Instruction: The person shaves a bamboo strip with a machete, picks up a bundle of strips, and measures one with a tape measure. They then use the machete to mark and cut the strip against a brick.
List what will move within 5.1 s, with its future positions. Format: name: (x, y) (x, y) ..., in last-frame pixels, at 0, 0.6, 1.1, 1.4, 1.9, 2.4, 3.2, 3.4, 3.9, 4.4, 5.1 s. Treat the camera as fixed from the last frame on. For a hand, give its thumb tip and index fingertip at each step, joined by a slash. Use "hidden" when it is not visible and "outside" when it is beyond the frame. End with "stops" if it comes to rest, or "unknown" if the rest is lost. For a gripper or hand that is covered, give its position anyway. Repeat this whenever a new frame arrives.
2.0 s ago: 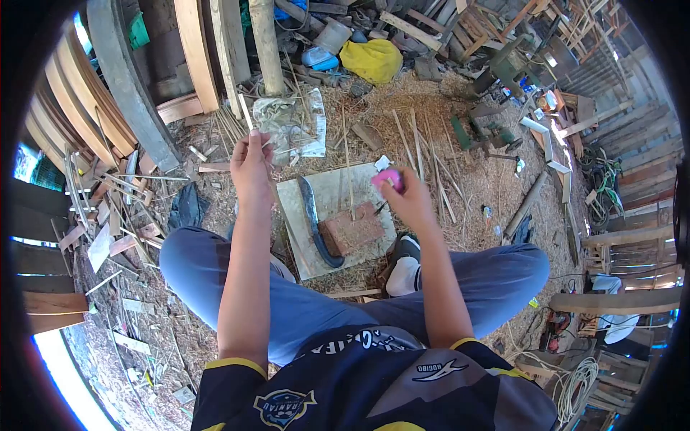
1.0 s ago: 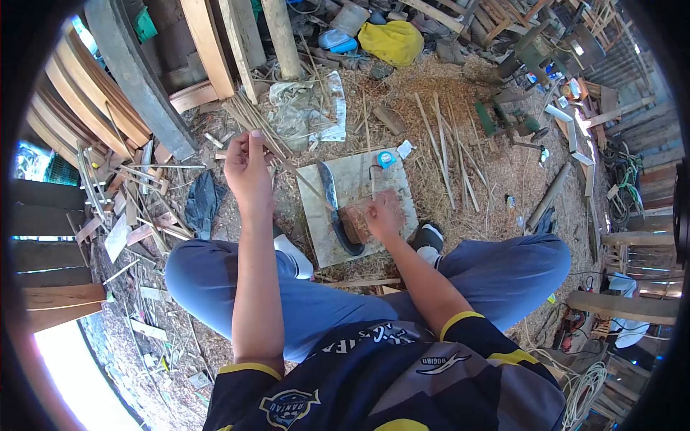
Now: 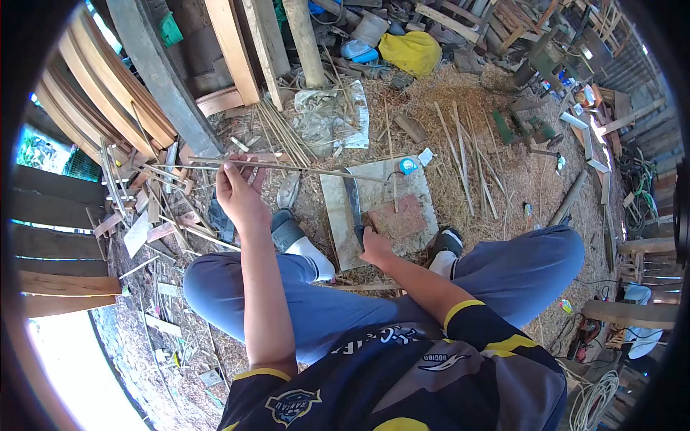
black-handled machete: (355, 208) (381, 183) (452, 152) (433, 166) (427, 173) stops
long bamboo strip: (291, 168) (303, 157) (325, 146) (313, 151) (225, 133) (236, 152) (234, 140) (234, 139) (232, 139) (236, 136) (241, 138)
left hand: (227, 165)/(237, 157) (235, 172)/(244, 167) (250, 168)/(257, 165) (248, 172)/(254, 171) (186, 128)/(190, 126) (210, 131)/(215, 135) (219, 121)/(223, 126) (219, 119)/(223, 125) (216, 120)/(221, 126) (220, 117)/(225, 122) (224, 117)/(228, 123)
right hand: (362, 252)/(368, 235) (391, 212)/(399, 203) (469, 183)/(473, 172) (433, 197)/(441, 186) (374, 184)/(381, 183) (313, 162)/(315, 160) (304, 158)/(306, 150) (305, 154)/(305, 148) (292, 161)/(296, 155) (297, 153)/(300, 153) (297, 153)/(298, 153)

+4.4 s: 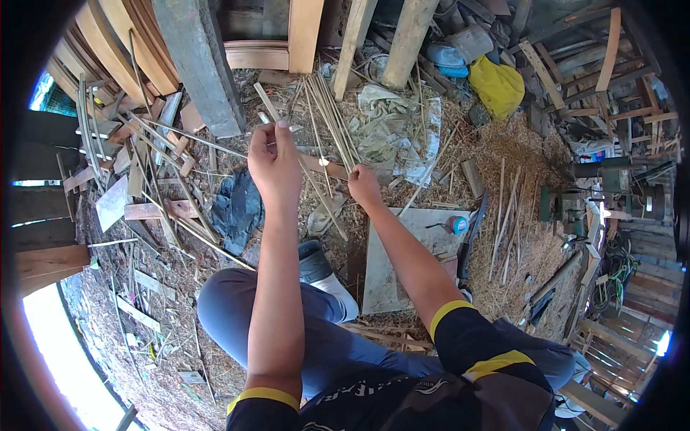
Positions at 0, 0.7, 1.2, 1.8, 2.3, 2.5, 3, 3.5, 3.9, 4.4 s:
long bamboo strip: (303, 167) (315, 179) (301, 166) (297, 160) (299, 163) (299, 164) (307, 163) (369, 182) (450, 265) (456, 316)
thin bamboo strip: hidden hidden hidden hidden (334, 135) (334, 136) (347, 128) (429, 151) (488, 199) (487, 273)
left hand: (281, 123)/(284, 130) (293, 132)/(294, 139) (279, 124)/(282, 130) (277, 121)/(281, 130) (278, 121)/(282, 129) (277, 120)/(281, 127) (284, 117)/(289, 126) (339, 110)/(341, 115) (457, 171)/(460, 180) (487, 230)/(501, 234)
right hand: (350, 172)/(354, 172) (353, 176)/(353, 174) (343, 178)/(345, 173) (346, 166)/(352, 164) (349, 166)/(353, 165) (349, 166)/(353, 167) (363, 172)/(362, 173) (429, 202)/(422, 198) (474, 279)/(470, 270) (455, 328)/(452, 321)

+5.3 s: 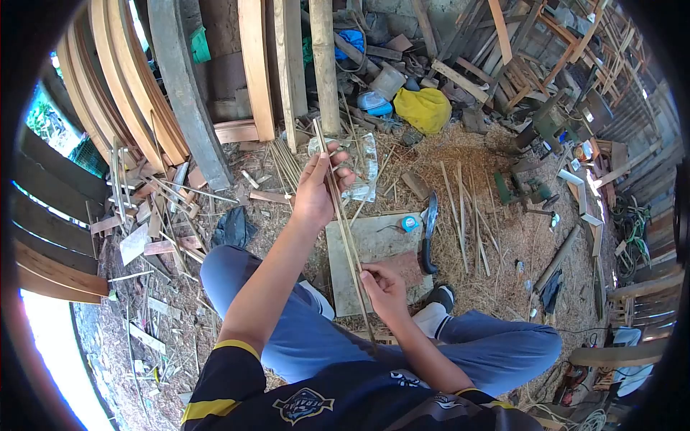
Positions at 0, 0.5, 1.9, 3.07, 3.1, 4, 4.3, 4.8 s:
long bamboo strip: (343, 231) (344, 230) (333, 228) (327, 215) (327, 215) (338, 207) (342, 208) (357, 210)
thin bamboo strip: (342, 210) (340, 213) (335, 227) (328, 214) (328, 214) (339, 206) (343, 207) (359, 209)
left hand: (324, 154)/(337, 146) (322, 153)/(335, 152) (309, 158)/(319, 158) (286, 142)/(282, 127) (286, 142)/(282, 127) (293, 149)/(286, 137) (294, 154)/(287, 144) (298, 161)/(292, 154)
right hand: (361, 274)/(359, 268) (360, 276)/(360, 268) (351, 283)/(354, 268) (357, 280)/(359, 268) (358, 280)/(359, 268) (381, 266)/(382, 254) (389, 263)/(391, 254) (407, 255)/(407, 246)

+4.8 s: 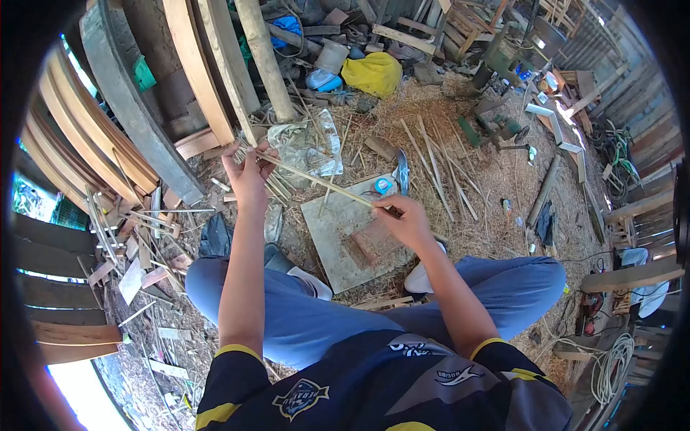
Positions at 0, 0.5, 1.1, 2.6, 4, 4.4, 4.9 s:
black-handled machete: (403, 181) (403, 181) (403, 181) (403, 181) (428, 181) (409, 210) (402, 226)
long bamboo strip: (316, 180) (330, 169) (340, 170) (356, 221) (349, 229) (339, 229) (333, 231)
thin bamboo strip: (317, 179) (331, 168) (341, 170) (358, 220) (351, 228) (341, 227) (335, 230)
left hand: (249, 149)/(243, 145) (260, 148)/(258, 143) (267, 152)/(264, 146) (351, 226)/(345, 223) (346, 233)/(343, 231) stops
right hand: (378, 212)/(376, 203) (406, 203)/(403, 195) (413, 202)/(411, 194) (428, 185)/(428, 175) (429, 193)/(436, 201) (418, 222)/(421, 240) (411, 236)/(414, 253)

